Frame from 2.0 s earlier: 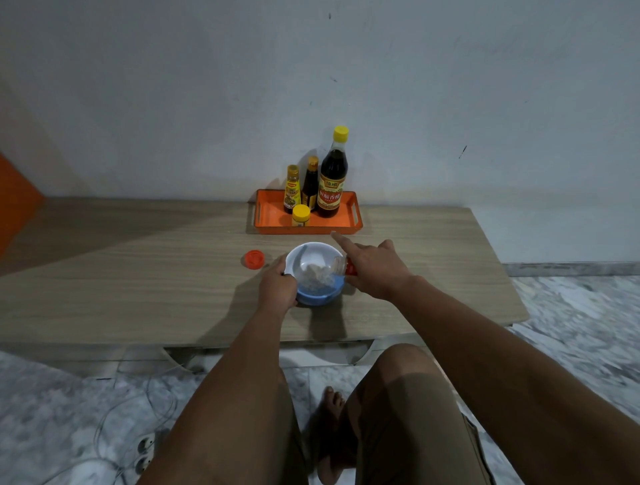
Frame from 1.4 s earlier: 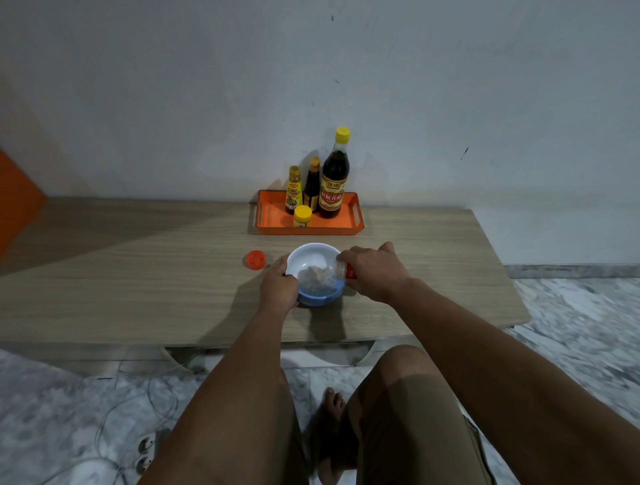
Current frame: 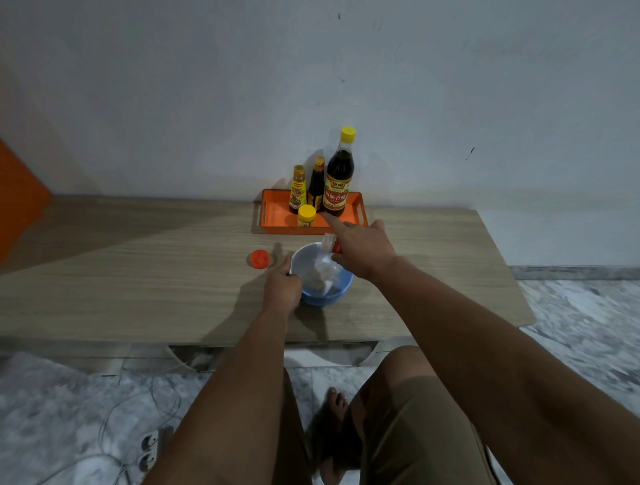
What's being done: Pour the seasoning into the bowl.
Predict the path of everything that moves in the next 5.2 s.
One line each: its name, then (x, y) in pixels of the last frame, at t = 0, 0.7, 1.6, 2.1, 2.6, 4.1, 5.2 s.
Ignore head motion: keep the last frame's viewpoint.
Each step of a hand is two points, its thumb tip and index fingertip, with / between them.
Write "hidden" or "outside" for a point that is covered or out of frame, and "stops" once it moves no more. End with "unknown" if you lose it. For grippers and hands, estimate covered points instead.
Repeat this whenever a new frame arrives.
clear seasoning bottle with red label: (338, 247) (353, 247) (337, 279) (341, 273) (333, 267) (340, 267) (338, 252)
right hand: (334, 254)/(330, 217) (348, 256)/(348, 210) (332, 285)/(323, 238) (334, 280)/(327, 232) (327, 276)/(320, 227) (335, 275)/(331, 228) (335, 262)/(334, 229)

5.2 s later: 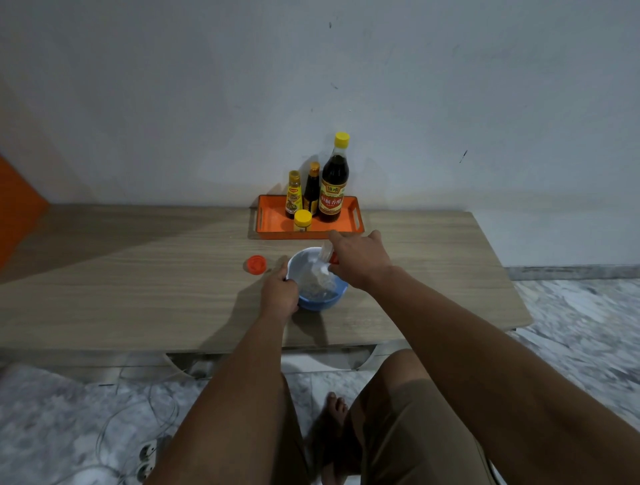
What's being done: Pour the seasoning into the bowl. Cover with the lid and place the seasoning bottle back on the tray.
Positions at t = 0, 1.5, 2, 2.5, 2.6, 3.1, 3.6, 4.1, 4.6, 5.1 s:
clear seasoning bottle with red label: (334, 256) (344, 250) (310, 242) (228, 243) (223, 248) (210, 249) (210, 219) (217, 218) (225, 221) (225, 224)
red bottle lid: (256, 264) (256, 264) (256, 264) (256, 264) (256, 264) (246, 239) (204, 178) (208, 193) (217, 204) (219, 206)
left hand: (288, 288)/(294, 260) (299, 275)/(289, 246) (317, 264)/(314, 246) (238, 257)/(235, 256) (231, 262)/(228, 262) (219, 262)/(216, 258) (224, 232)/(219, 226) (226, 228)/(219, 222) (233, 226)/(233, 224) (232, 228)/(231, 223)
right hand: (331, 266)/(330, 233) (330, 259)/(377, 196) (293, 246)/(313, 202) (266, 226)/(259, 217) (261, 246)/(253, 232) (240, 250)/(250, 242) (197, 193)/(208, 172) (189, 207)/(214, 189) (203, 187)/(230, 187) (196, 188)/(229, 186)

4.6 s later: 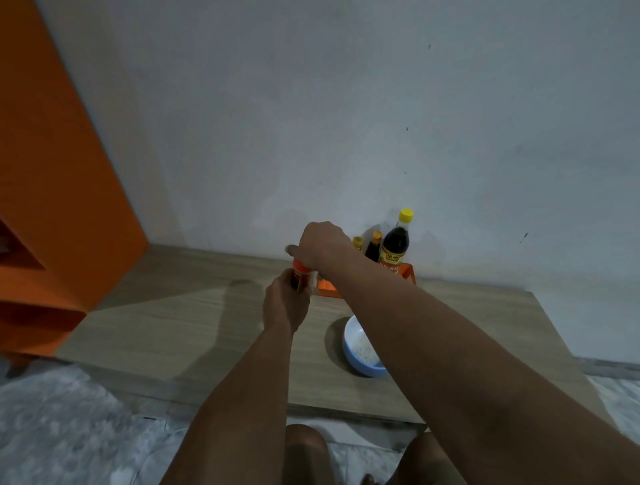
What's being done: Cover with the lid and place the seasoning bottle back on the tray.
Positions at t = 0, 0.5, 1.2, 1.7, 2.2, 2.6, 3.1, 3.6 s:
clear seasoning bottle with red label: (300, 279) (300, 281) (308, 273) (329, 248) (334, 248) (330, 258) (337, 260) (337, 260)
red bottle lid: (301, 265) (302, 267) (308, 251) (319, 247) (328, 244) (334, 242) (339, 244) (339, 244)
left hand: (307, 284)/(307, 282) (306, 286)/(304, 281) (320, 271)/(320, 279) (337, 249)/(336, 250) (342, 244)/(340, 248) (336, 260)/(334, 264) (335, 264)/(332, 271) (356, 332)/(355, 325)
right hand: (290, 249)/(313, 252) (286, 250)/(312, 251) (297, 248)/(313, 243) (327, 220)/(334, 227) (339, 226)/(345, 230) (341, 244)/(342, 241) (383, 253)/(382, 255) (391, 342)/(399, 339)

